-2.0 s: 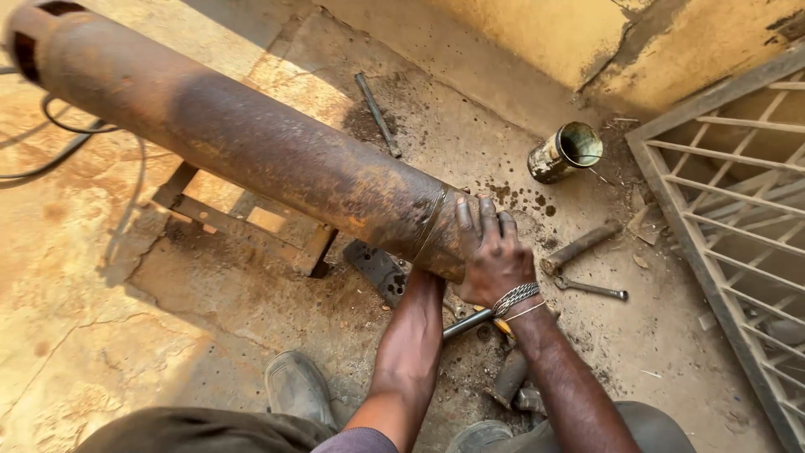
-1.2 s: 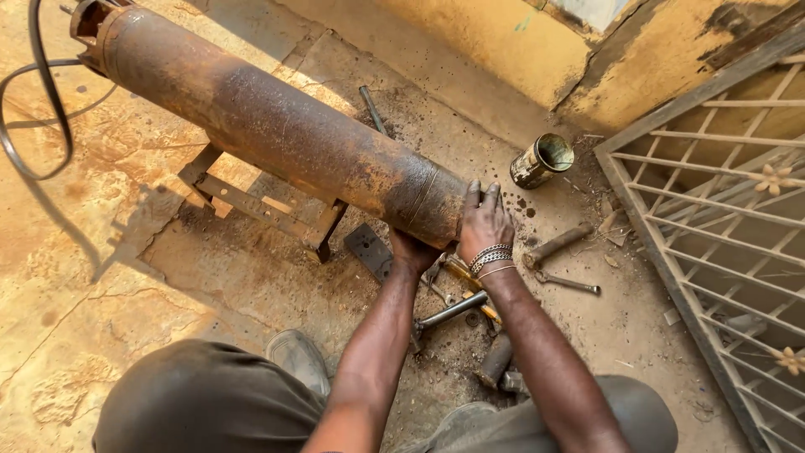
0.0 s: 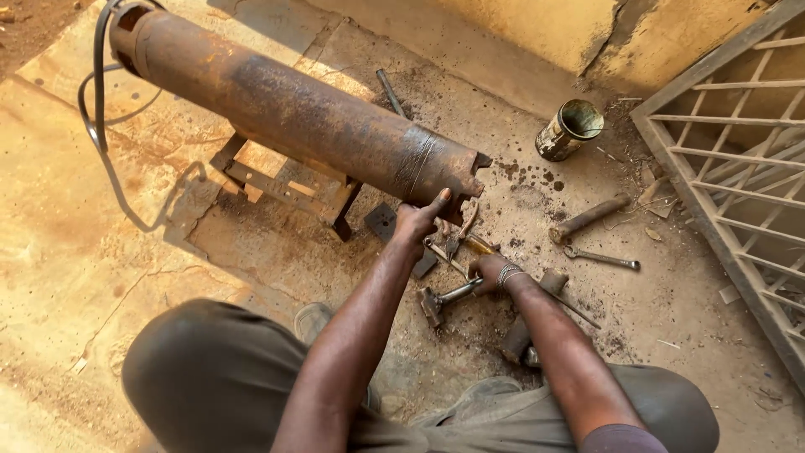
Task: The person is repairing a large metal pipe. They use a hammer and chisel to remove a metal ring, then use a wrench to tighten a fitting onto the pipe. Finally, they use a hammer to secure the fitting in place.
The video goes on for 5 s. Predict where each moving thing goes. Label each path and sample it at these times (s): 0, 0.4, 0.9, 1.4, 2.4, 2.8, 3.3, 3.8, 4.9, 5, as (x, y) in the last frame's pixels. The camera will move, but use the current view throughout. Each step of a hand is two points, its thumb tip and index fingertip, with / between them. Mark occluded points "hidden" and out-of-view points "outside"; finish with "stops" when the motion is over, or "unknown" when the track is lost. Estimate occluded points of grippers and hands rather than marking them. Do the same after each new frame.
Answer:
large rusty metal cylinder with cable: (299, 116) (308, 114) (283, 108) stops
club hammer with steel handle: (447, 298) (461, 302) (552, 195) (514, 168) (514, 154) (502, 165) (505, 153) (504, 150) (539, 124) (591, 102)
left hand: (452, 190)/(424, 207) (464, 191)/(425, 201) (424, 180)/(440, 174) (420, 179)/(431, 184) (424, 174)/(433, 186) (427, 171)/(437, 182) (424, 171)/(437, 179) (418, 174)/(434, 182) stops
right hand: (463, 299)/(456, 278) (453, 306)/(449, 300) (550, 202)/(546, 204) (515, 171)/(516, 167) (514, 168)/(520, 169) (503, 176)/(509, 174) (506, 168)/(517, 162) (501, 170)/(508, 169) (539, 139)/(542, 139) (580, 125)/(579, 121)

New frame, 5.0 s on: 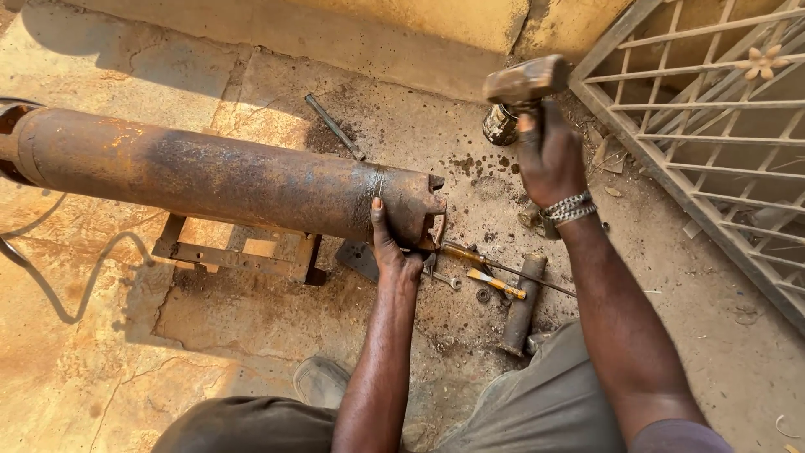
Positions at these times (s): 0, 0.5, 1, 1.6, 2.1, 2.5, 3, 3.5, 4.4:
large rusty metal cylinder with cable: (220, 176) (220, 176) (216, 174) (241, 182) (215, 181) (215, 179) (226, 177) stops
club hammer with steel handle: (530, 107) (507, 117) (474, 214) (474, 257) (485, 267) (484, 277) (487, 308) (490, 268) (468, 226)
left hand: (380, 206)/(391, 205) (381, 204)/(387, 209) (383, 198)/(393, 205) (412, 208)/(411, 200) (383, 217)/(398, 185) (382, 215)/(398, 187) (381, 216)/(393, 187) (379, 213)/(391, 183) (384, 214)/(394, 193)
right hand: (524, 123)/(521, 117) (501, 128)/(500, 128) (471, 218)/(478, 208) (478, 266)/(477, 252) (484, 259)/(489, 247) (478, 284)/(485, 261) (467, 277)/(479, 269) (468, 242)/(482, 237) (459, 242)/(474, 228)

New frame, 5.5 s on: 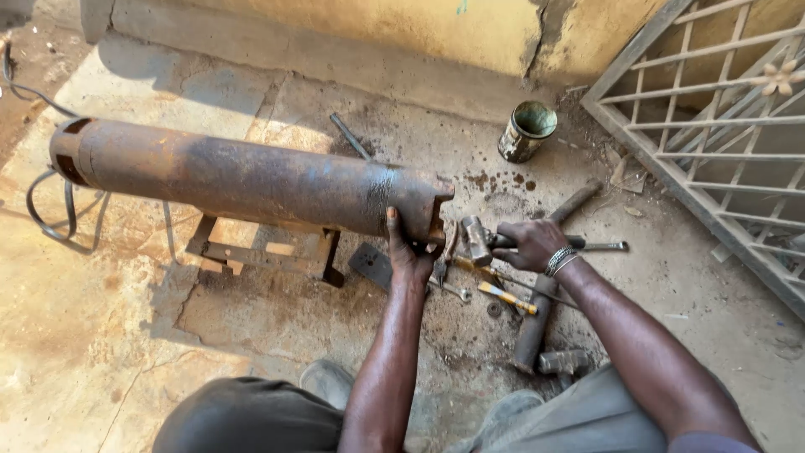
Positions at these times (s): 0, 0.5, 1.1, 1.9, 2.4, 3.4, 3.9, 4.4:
large rusty metal cylinder with cable: (252, 180) (258, 179) (251, 185) (269, 195) (273, 205) (330, 149) (352, 148) (342, 150)
club hammer with steel handle: (501, 240) (509, 259) (500, 248) (500, 248) (500, 248) (500, 248) (494, 250) hidden
dark metal plate with holes: (372, 266) (372, 266) (372, 266) hidden hidden (429, 226) (443, 219) (422, 223)
red-handled pliers: (445, 255) (445, 255) (445, 255) (445, 255) (445, 255) (445, 255) (475, 251) (529, 226)
yellow utility knife: (507, 298) (507, 298) (507, 298) (507, 298) (507, 298) (507, 298) (529, 295) (543, 279)
long amber-handled screwdriver: (506, 277) (506, 277) (506, 277) (506, 277) (506, 277) (506, 277) (557, 295) (595, 320)
left hand: (394, 214)/(406, 213) (463, 210)/(395, 188) (458, 199)/(437, 200) (442, 236)/(419, 224) (392, 229)/(396, 248) (396, 188)/(388, 191) stops
right hand: (486, 251)/(501, 239) (497, 259)/(500, 236) (457, 230)/(443, 214) (431, 252)/(419, 247) (452, 256)/(436, 246) (414, 285)/(411, 265) (465, 323)/(447, 302) (407, 320)/(398, 288)

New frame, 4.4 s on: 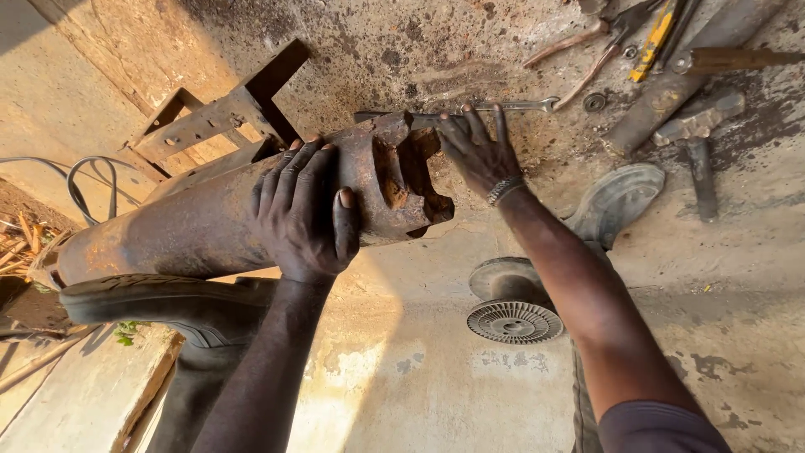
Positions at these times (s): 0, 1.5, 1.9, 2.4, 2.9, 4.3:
large rusty metal cylinder with cable: (239, 220) (202, 227) (272, 180) (140, 253) (166, 235) (158, 239)
dark metal plate with holes: (409, 121) (536, 91) hidden hidden hidden hidden
left hand: (337, 185)/(326, 144) (396, 131)/(372, 84) (431, 143)/(404, 55) (114, 260)/(99, 253) (198, 217)/(192, 193) (192, 223)/(191, 199)
right hand: (461, 151)/(430, 120) (430, 203)/(439, 111) (478, 116)/(513, 27) (146, 197)/(146, 167) (122, 218)/(125, 184) (121, 231)/(129, 192)

